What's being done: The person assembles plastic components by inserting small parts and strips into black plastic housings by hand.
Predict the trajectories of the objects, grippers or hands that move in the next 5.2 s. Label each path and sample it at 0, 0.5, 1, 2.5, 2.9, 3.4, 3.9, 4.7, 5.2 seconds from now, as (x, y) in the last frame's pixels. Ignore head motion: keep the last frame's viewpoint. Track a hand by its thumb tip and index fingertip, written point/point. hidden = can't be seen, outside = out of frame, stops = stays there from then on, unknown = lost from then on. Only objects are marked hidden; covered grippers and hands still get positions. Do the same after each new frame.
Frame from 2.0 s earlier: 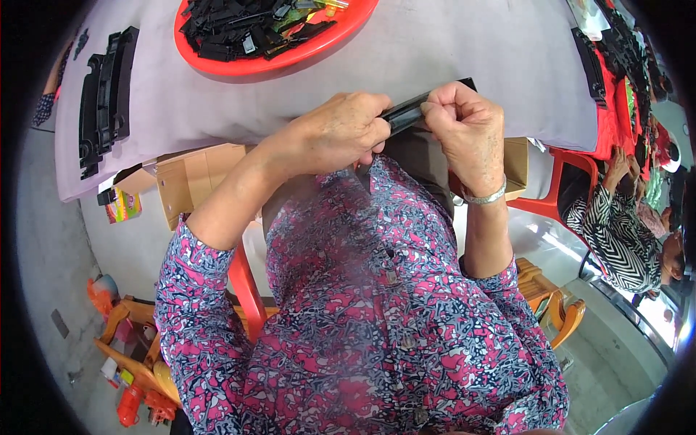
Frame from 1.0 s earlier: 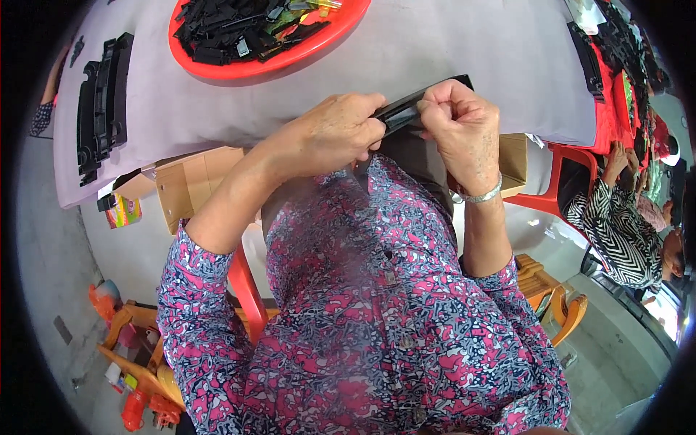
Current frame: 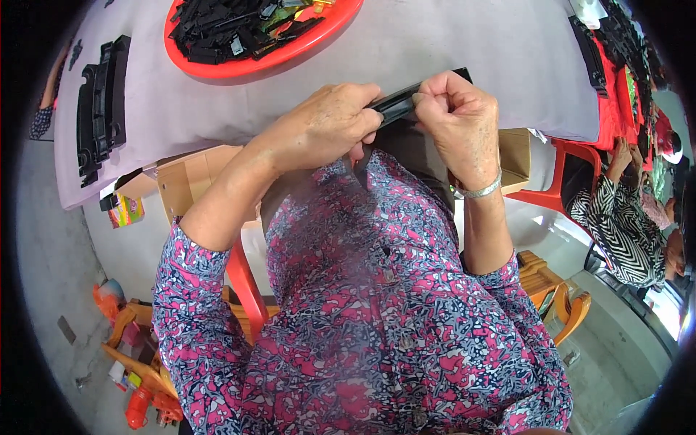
left hand: (376, 115)/(368, 127) (379, 116)/(368, 125) (379, 117)/(366, 132) (378, 123)/(367, 138) (377, 125)/(378, 137) (379, 124)/(374, 135) (378, 128)/(369, 138) stops

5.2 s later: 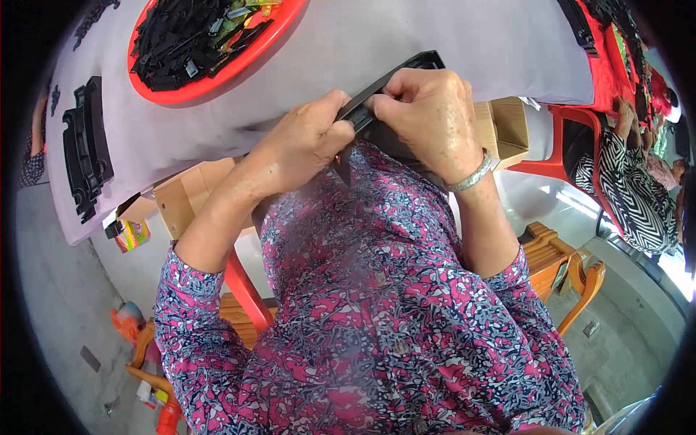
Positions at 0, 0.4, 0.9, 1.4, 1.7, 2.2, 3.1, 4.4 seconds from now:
left hand: (345, 122)/(333, 128) (343, 122)/(339, 132) (344, 124)/(340, 132) (344, 122)/(340, 134) (350, 118)/(353, 124) (347, 116)/(357, 116) (347, 120)/(353, 120) (349, 123)/(355, 124)
right hand: (385, 97)/(389, 98) (379, 102)/(388, 99) (375, 105)/(386, 100) (371, 102)/(389, 98) (373, 102)/(390, 94) (375, 100)/(392, 95) (375, 100)/(392, 93) (375, 105)/(389, 99)

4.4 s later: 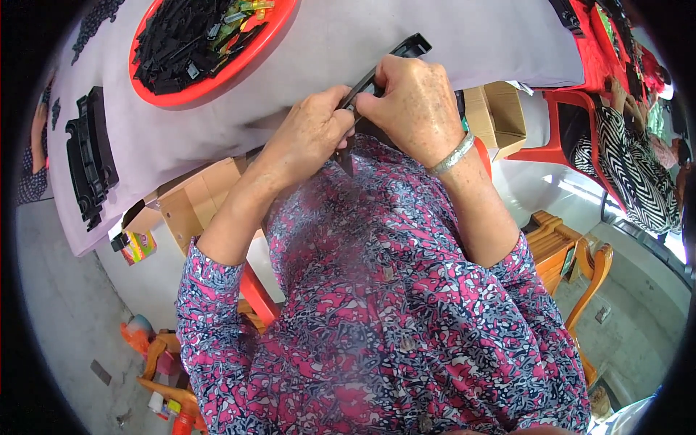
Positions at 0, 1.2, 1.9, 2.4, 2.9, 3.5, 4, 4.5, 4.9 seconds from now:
long black plastic housing: (356, 96) (353, 100) (358, 105) (365, 104) (364, 108) (360, 106) stops
right hand: (371, 97)/(385, 90) (363, 85)/(364, 74) (373, 98)/(364, 81) (389, 107)/(375, 87) (390, 121)/(374, 102) (387, 117)/(363, 102) (384, 114)/(363, 102) (383, 109)/(364, 104) (383, 110)/(373, 99)

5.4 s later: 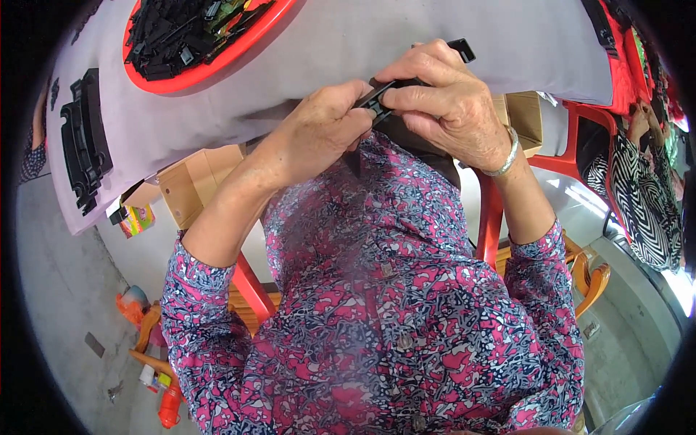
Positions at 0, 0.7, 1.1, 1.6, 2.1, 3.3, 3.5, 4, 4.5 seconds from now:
long black plastic housing: (378, 101) (379, 105) (379, 104) (382, 103) (382, 103) (376, 107) (377, 104) (369, 113) (378, 89)
left hand: (367, 113)/(372, 121) (367, 115)/(377, 122) (369, 114)/(376, 122) (368, 114)/(377, 125) (370, 113)/(374, 123) (363, 115)/(366, 129) (363, 111)/(368, 121) (361, 115)/(359, 116) (362, 97)/(358, 107)
right hand: (402, 108)/(393, 103) (398, 116)/(387, 106) (398, 113)/(388, 104) (399, 113)/(390, 103) (401, 113)/(392, 104) (398, 116)/(387, 107) (397, 114)/(388, 106) (387, 126)/(379, 123) (381, 111)/(376, 109)

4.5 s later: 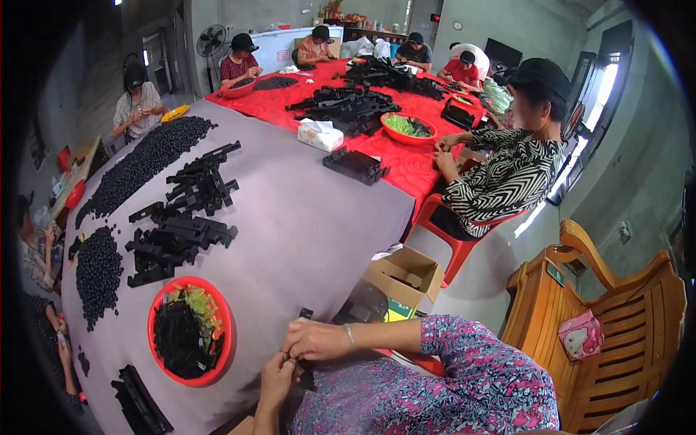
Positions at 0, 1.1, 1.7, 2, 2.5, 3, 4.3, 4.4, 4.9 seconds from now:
long black plastic housing: (295, 350) (292, 345) (262, 334) (281, 339) (277, 345) (280, 347) (275, 340) (279, 346) (270, 345)
left hand: (292, 359)/(295, 364) (285, 350)/(292, 352) (259, 339)/(265, 348) (278, 344)/(284, 357) (275, 354)/(282, 363) (277, 356)/(281, 363) (276, 348)/(279, 358) (280, 352)/(284, 360) (267, 354)/(274, 361)
right hand: (303, 359)/(299, 360) (301, 347)/(291, 348) (275, 341)/(267, 343) (295, 343)/(290, 344) (294, 339)/(281, 340) (293, 342)/(283, 343) (290, 339)/(280, 339) (295, 344)/(285, 344) (285, 342)/(276, 342)

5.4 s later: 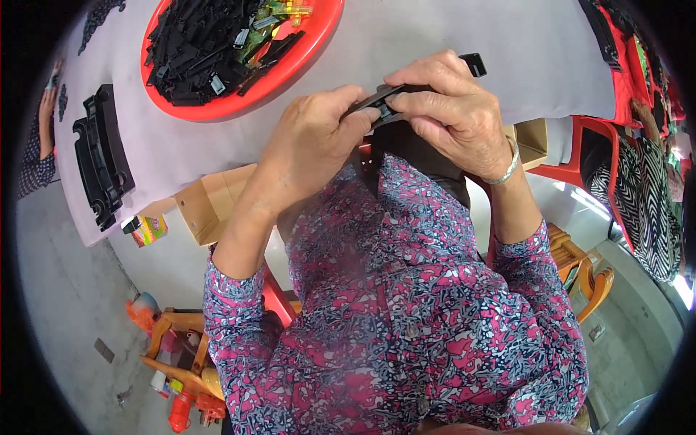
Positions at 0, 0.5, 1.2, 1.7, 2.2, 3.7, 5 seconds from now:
long black plastic housing: (385, 104) (386, 110) (382, 115) (383, 120) (386, 128) (402, 126) (407, 123)
left hand: (368, 113)/(363, 117) (367, 118)/(354, 127) (364, 123)/(354, 131) (370, 128)/(372, 139) (379, 136)/(369, 150) (383, 144)/(374, 145) (384, 140)/(384, 140)
right hand: (412, 112)/(402, 105) (414, 115)/(406, 104) (411, 121)/(399, 110) (405, 125)/(394, 116) (404, 135)/(396, 127) (426, 113)/(419, 96) (430, 112)/(426, 95)

